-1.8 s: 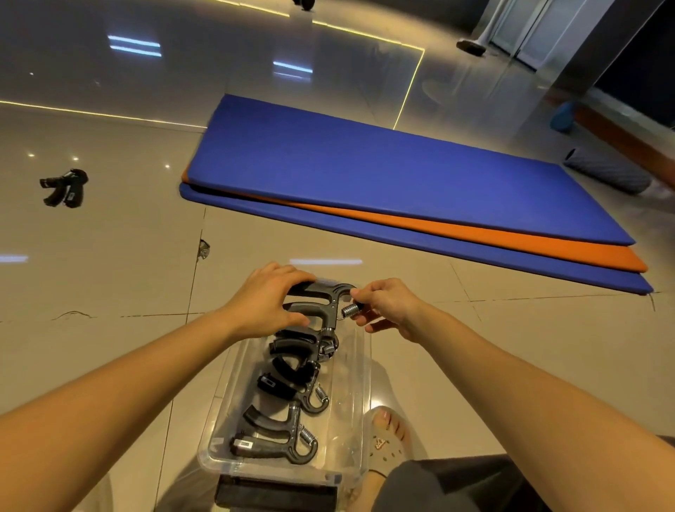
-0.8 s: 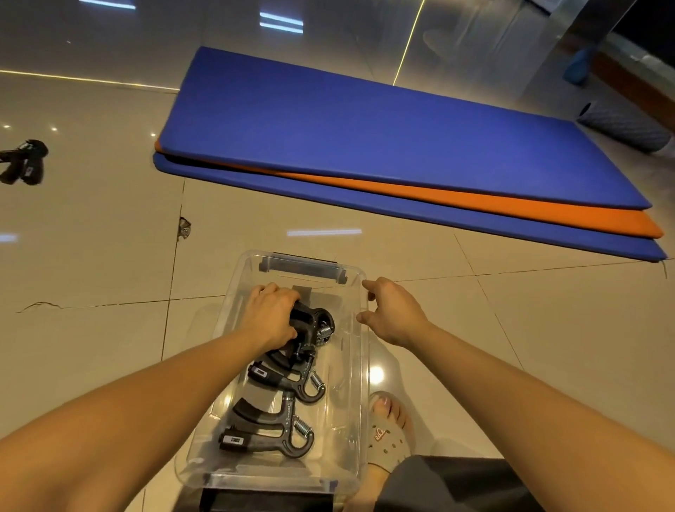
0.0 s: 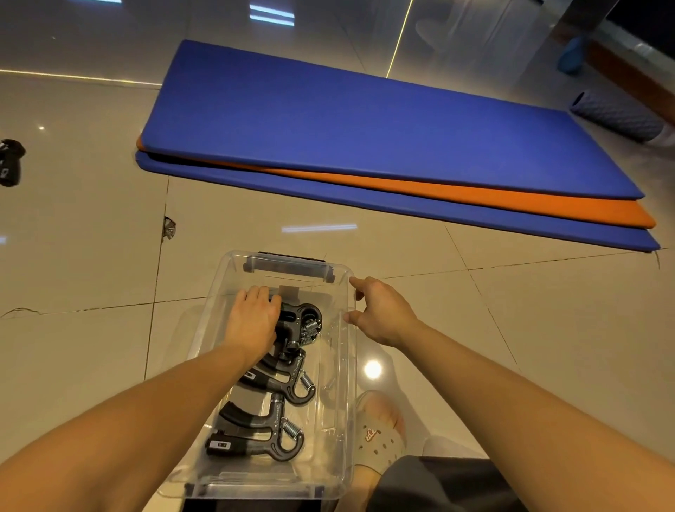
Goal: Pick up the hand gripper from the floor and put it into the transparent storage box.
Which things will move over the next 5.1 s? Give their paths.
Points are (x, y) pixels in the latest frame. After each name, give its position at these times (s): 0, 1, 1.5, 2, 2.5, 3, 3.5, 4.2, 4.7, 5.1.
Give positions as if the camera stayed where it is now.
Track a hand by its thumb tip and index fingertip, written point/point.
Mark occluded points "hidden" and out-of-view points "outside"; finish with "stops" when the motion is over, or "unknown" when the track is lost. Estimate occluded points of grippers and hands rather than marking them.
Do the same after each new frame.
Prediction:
left hand: (274, 332)/(271, 305) (268, 321)/(276, 295) (151, 330)/(137, 282) unknown
right hand: (343, 311)/(350, 274) (342, 314)/(351, 275) (215, 337)/(236, 294) outside outside outside outside outside outside outside

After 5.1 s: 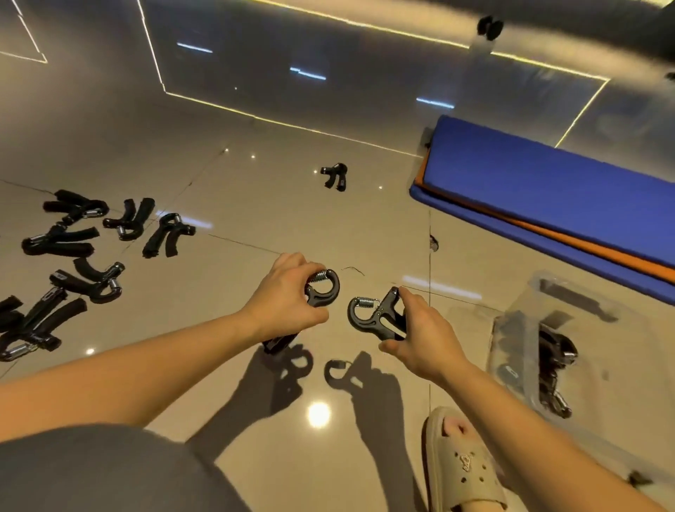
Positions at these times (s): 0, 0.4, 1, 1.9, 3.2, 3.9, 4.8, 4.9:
black and gray hand gripper: (303, 304) (493, 281) outside (587, 382) (555, 386) (551, 385) (579, 387) (579, 387)
black and gray hand gripper: (382, 317) (597, 309) outside (662, 344) (650, 327) (643, 327) (656, 332) (659, 330)
left hand: (325, 309)/(323, 267) (538, 294)/(538, 238) outside (592, 399)/(604, 378) (534, 385)/(542, 358) (528, 381)/(532, 362) (590, 351)/(581, 320) (629, 347)/(608, 310)
right hand: (376, 341)/(397, 286) (597, 350)/(633, 263) outside (659, 358)/outside (647, 342)/outside (641, 341)/(670, 327) (655, 350)/outside (659, 350)/outside

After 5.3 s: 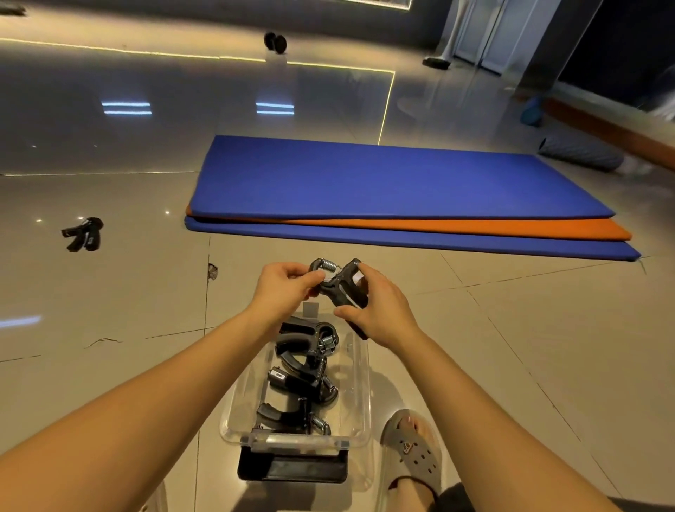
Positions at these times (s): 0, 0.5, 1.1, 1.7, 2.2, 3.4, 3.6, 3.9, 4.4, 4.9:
black and gray hand gripper: (343, 287) (344, 278) (332, 298) (307, 368) (309, 373) (290, 393) stops
left hand: (322, 272)/(321, 275) (344, 294)/(342, 278) (323, 312)/(326, 270) (299, 378)/(307, 352) (299, 378)/(307, 351) (24, 366)/(19, 333) outside unknown
right hand: (333, 307)/(355, 263) (352, 264)/(355, 288) (358, 296)/(361, 307) (357, 329)/(361, 319) (357, 328)/(360, 316) (112, 354)/(150, 289) outside outside unknown

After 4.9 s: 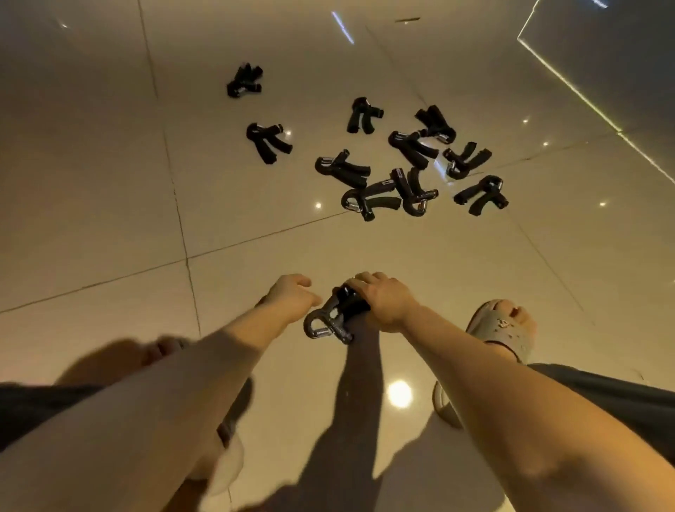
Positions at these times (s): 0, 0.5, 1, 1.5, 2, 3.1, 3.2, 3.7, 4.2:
black and gray hand gripper: (336, 315) (351, 286) (418, 245) (415, 249) (462, 237) hidden hidden hidden hidden
black and gray hand gripper: (369, 201) (369, 201) (373, 195) (360, 226) (396, 193) hidden hidden hidden outside
left hand: (321, 302)/(311, 285) (325, 293)/(318, 281) (381, 214)/(368, 184) (369, 234)/(351, 217) (405, 210)/(391, 176) unknown
right hand: (370, 315)/(350, 280) (367, 293)/(363, 266) (423, 257)/(440, 247) (420, 260)/(437, 249) (459, 253)/(480, 242) unknown

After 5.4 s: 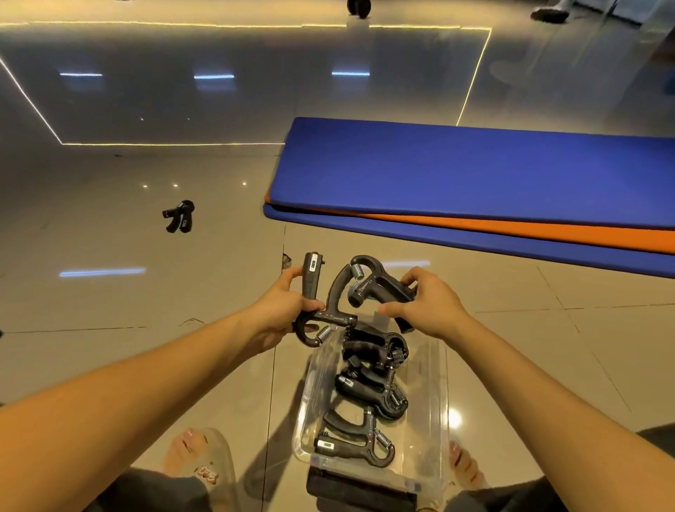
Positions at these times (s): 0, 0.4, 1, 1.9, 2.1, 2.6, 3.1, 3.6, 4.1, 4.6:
black and gray hand gripper: (380, 286) (379, 282) (387, 295) (385, 306) (384, 303) (423, 303) (416, 308) (413, 312) stops
black and gray hand gripper: (321, 303) (325, 297) (322, 312) (308, 354) (313, 348) (380, 395) (382, 438) (373, 439) (367, 437) (367, 436)
left hand: (318, 305)/(310, 267) (323, 280)/(314, 270) (316, 301)/(316, 280) (302, 372)/(305, 359) (305, 370)/(307, 364) (366, 402)/(369, 392) (366, 451)/(369, 437) (358, 454)/(364, 411) (351, 446)/(354, 412) (358, 443)/(358, 405)
right hand: (377, 307)/(398, 287) (376, 302)/(397, 282) (385, 312)/(406, 293) (384, 323)/(404, 303) (384, 320)/(404, 300) (419, 319)/(442, 304) (413, 325)/(434, 308) (410, 330)/(430, 312) stops

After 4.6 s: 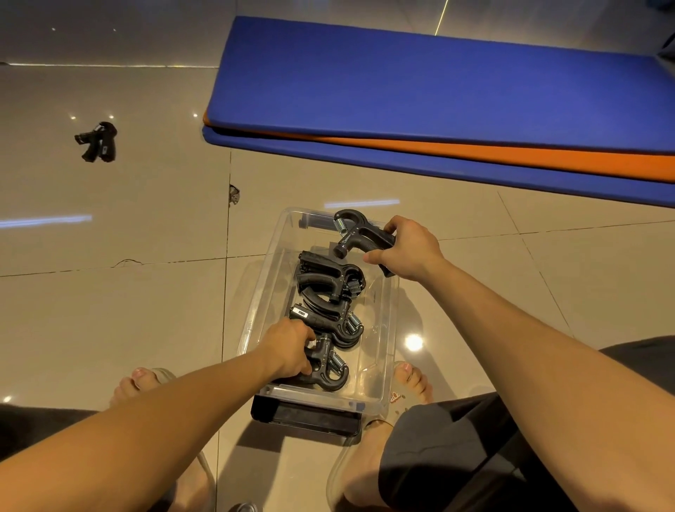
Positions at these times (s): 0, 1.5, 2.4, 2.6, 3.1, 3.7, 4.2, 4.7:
black and gray hand gripper: (362, 236) (345, 263) (319, 362) (319, 361) (316, 349) (297, 361) hidden hidden
left hand: (312, 371)/(313, 335) (351, 298)/(337, 251) (306, 377)/(315, 340) (304, 375)/(313, 345) (299, 356)/(307, 340) (295, 315)/(296, 287) outside outside
right hand: (360, 255)/(382, 236) (374, 247)/(371, 257) (386, 272)/(399, 244) (388, 270)/(399, 244) (380, 256)/(387, 229) (342, 258)/(361, 225) outside/(8, 240) outside

